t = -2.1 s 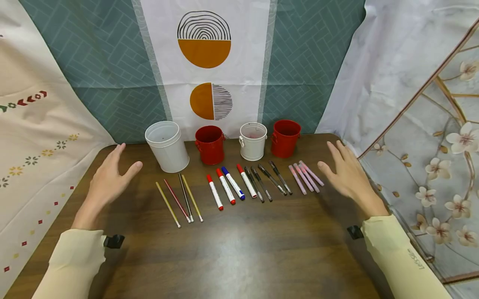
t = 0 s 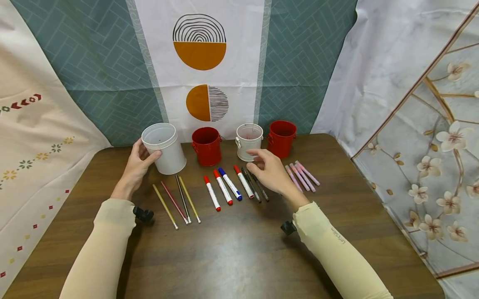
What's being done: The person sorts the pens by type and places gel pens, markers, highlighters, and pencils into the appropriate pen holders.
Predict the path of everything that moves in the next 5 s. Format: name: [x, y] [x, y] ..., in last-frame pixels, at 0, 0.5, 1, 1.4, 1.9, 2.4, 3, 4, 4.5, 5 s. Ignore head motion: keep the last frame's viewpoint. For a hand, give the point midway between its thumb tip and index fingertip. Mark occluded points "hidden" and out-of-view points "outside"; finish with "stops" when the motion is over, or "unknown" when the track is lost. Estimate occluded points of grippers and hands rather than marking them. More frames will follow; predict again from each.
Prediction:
yellow pencil: [165, 207] [165, 207] [165, 207] [165, 207] [165, 207] [165, 207] [165, 207] [168, 202] [171, 194] [180, 177]
right hand: [245, 158] [237, 161] [232, 161] [214, 167] [180, 188] [168, 201] [167, 213] [168, 213] [172, 202] [183, 188]

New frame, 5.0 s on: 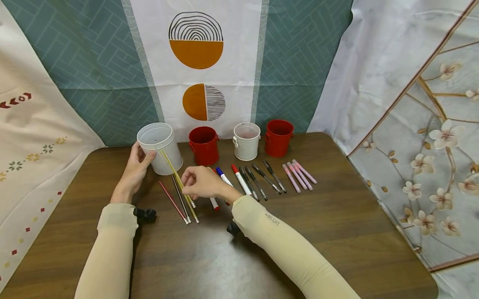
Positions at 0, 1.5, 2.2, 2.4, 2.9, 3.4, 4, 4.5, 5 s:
yellow pencil: [178, 178] [175, 111] [162, 102] [163, 106] [158, 111] [153, 114] [155, 115] [148, 134] [148, 134]
right hand: [181, 189] [174, 123] [163, 115] [163, 117] [159, 123] [157, 128] [156, 129] [161, 126] [173, 127]

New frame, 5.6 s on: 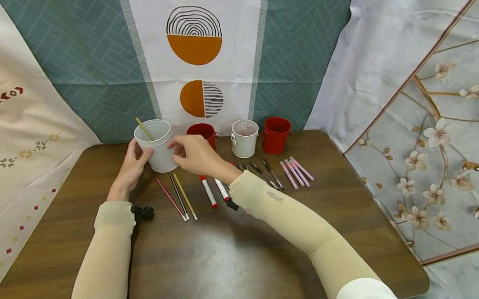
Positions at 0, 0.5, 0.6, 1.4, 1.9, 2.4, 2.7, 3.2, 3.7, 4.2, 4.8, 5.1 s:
red pencil: [171, 199] [171, 199] [171, 199] [171, 199] [167, 194] [172, 193] [171, 181] [172, 164] [174, 149] [176, 132] [172, 114] [167, 98]
right hand: [168, 153] [168, 180] [167, 187] [171, 205] [171, 208] [173, 201] [172, 191] [172, 177] [175, 163] [176, 146] [173, 128] [168, 114]

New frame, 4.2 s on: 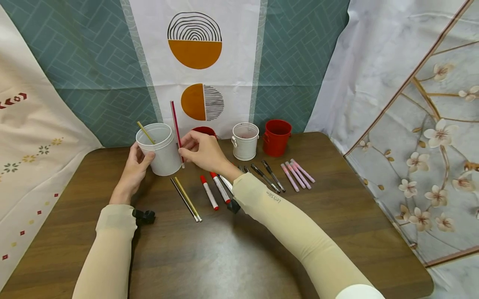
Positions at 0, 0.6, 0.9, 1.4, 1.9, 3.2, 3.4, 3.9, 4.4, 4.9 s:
red pencil: [177, 135] [174, 117] [168, 101] [161, 92] [159, 94] [157, 112] [156, 113] [151, 131] stops
right hand: [178, 149] [174, 131] [169, 117] [162, 108] [159, 110] [157, 127] [157, 128] [158, 127] [165, 123] [171, 132]

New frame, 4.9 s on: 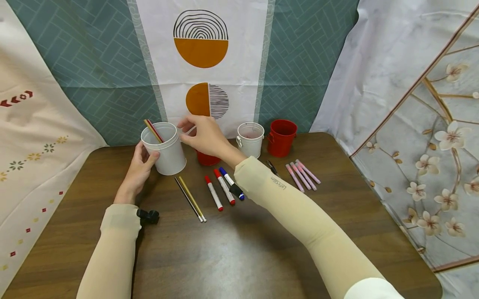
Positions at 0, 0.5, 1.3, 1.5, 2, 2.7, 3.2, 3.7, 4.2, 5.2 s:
black striped pencil: [189, 199] [189, 199] [189, 199] [189, 199] [189, 199] [189, 199] [187, 197] [187, 198] [182, 175] [184, 123]
yellow pencil: [192, 199] [192, 199] [192, 199] [192, 199] [192, 199] [192, 199] [194, 178] [204, 192] stops
right hand: [177, 132] [184, 157] [183, 190] [185, 194] [186, 199] [183, 204] [187, 201] [185, 202] [182, 180] [183, 130]

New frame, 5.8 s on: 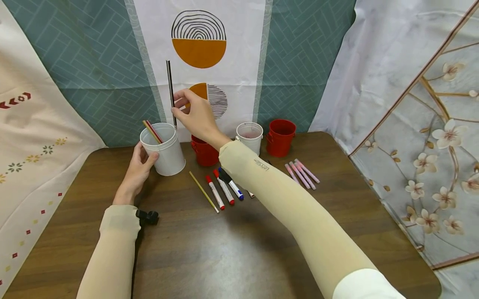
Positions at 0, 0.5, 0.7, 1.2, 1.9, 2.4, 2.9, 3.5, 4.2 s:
black striped pencil: [172, 95] [162, 96] [162, 99] [160, 109] [159, 116] [151, 131] stops
right hand: [170, 104] [160, 104] [160, 107] [159, 118] [160, 127] [162, 127] [178, 124] [191, 157] [195, 185]

